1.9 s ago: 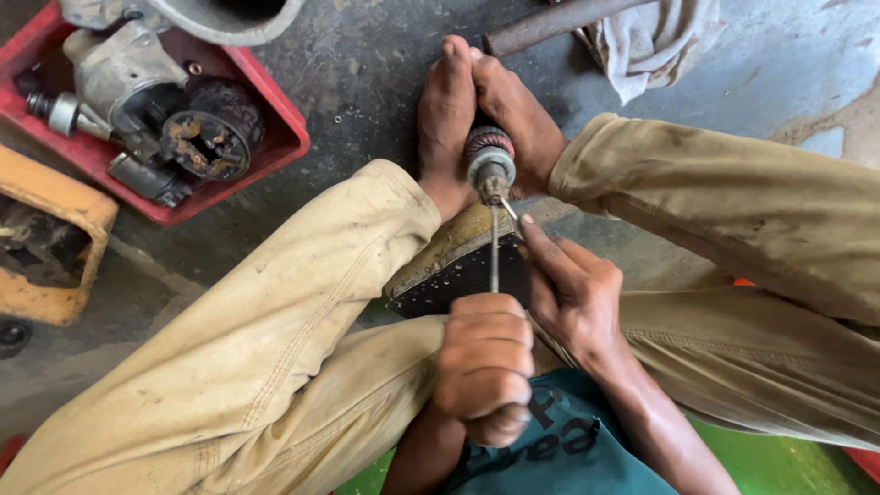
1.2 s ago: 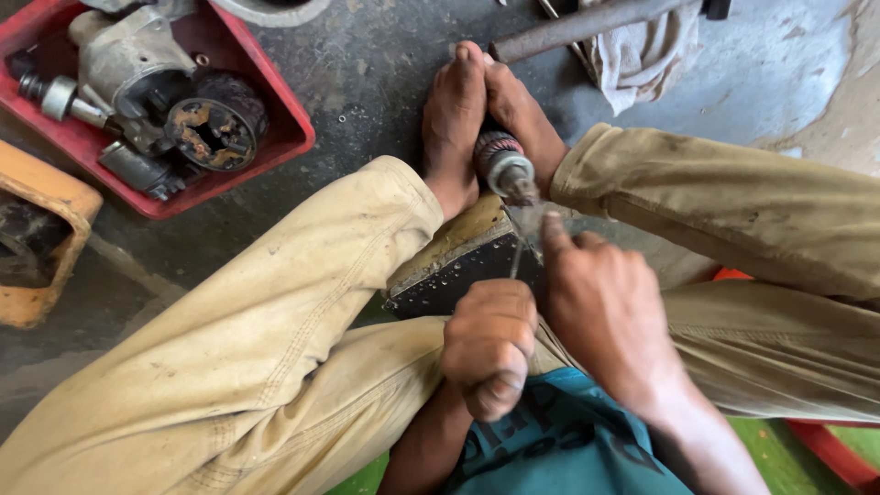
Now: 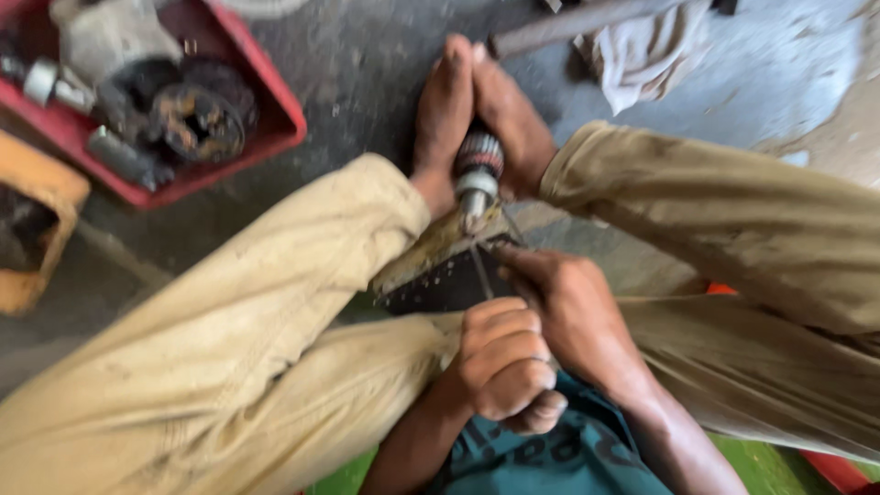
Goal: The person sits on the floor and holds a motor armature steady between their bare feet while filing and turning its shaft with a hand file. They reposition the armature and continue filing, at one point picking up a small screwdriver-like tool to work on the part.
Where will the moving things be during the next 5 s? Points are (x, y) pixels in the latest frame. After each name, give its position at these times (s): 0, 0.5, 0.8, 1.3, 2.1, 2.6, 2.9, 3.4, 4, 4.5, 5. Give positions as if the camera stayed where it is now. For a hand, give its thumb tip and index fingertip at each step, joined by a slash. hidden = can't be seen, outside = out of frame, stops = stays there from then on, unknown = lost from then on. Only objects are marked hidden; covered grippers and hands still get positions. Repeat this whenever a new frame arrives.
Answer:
motor armature: (477, 175) (491, 161) stops
long screwdriver: (484, 276) (508, 261) (514, 258) (516, 258) (501, 259) stops
left hand: (570, 382)/(536, 374) (588, 399)/(543, 380) (597, 371)/(558, 365) (589, 389)/(553, 376) (547, 401)/(523, 380) (540, 400)/(514, 379) (542, 398)/(513, 381) (541, 401)/(514, 381) (544, 403)/(517, 382) (543, 405)/(515, 382) (536, 406)/(509, 384)
right hand: (507, 276)/(499, 247) (531, 254)/(529, 215) (537, 254)/(536, 216) (541, 265)/(537, 216) (540, 258)/(534, 224) (527, 263)/(523, 216) (523, 266)/(523, 215) (520, 268)/(521, 214) (521, 258)/(521, 218) stops

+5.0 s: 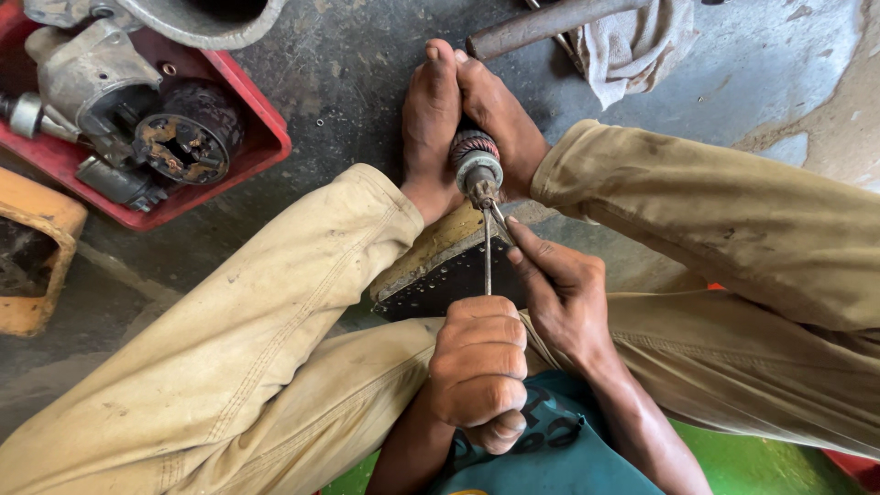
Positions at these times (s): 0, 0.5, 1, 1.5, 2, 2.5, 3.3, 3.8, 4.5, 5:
long screwdriver: (488, 264) (493, 266) (499, 269) (496, 270) (487, 264) (488, 265) (489, 263) (464, 263) (499, 234) (493, 248)
small yellow-handled screwdriver: (502, 219) (503, 220) (514, 218) (523, 226) (516, 220) (515, 215) (514, 213) (495, 213) (545, 148) (549, 140)
left hand: (529, 420)/(505, 394) (543, 420)/(511, 393) (564, 414)/(528, 391) (558, 413)/(525, 391) (544, 400)/(514, 386) (542, 399)/(514, 382) (547, 398)/(516, 382) (529, 395)/(501, 379) (544, 296)/(522, 282) (514, 253)/(520, 223)
right hand: (513, 252)/(511, 220) (515, 253)/(512, 218) (528, 265)/(526, 218) (539, 260)/(537, 233) (524, 241)/(522, 218) (524, 248)/(525, 217) (532, 256)/(521, 218) (517, 247)/(505, 214) (548, 168)/(548, 147) (546, 156)/(544, 114)

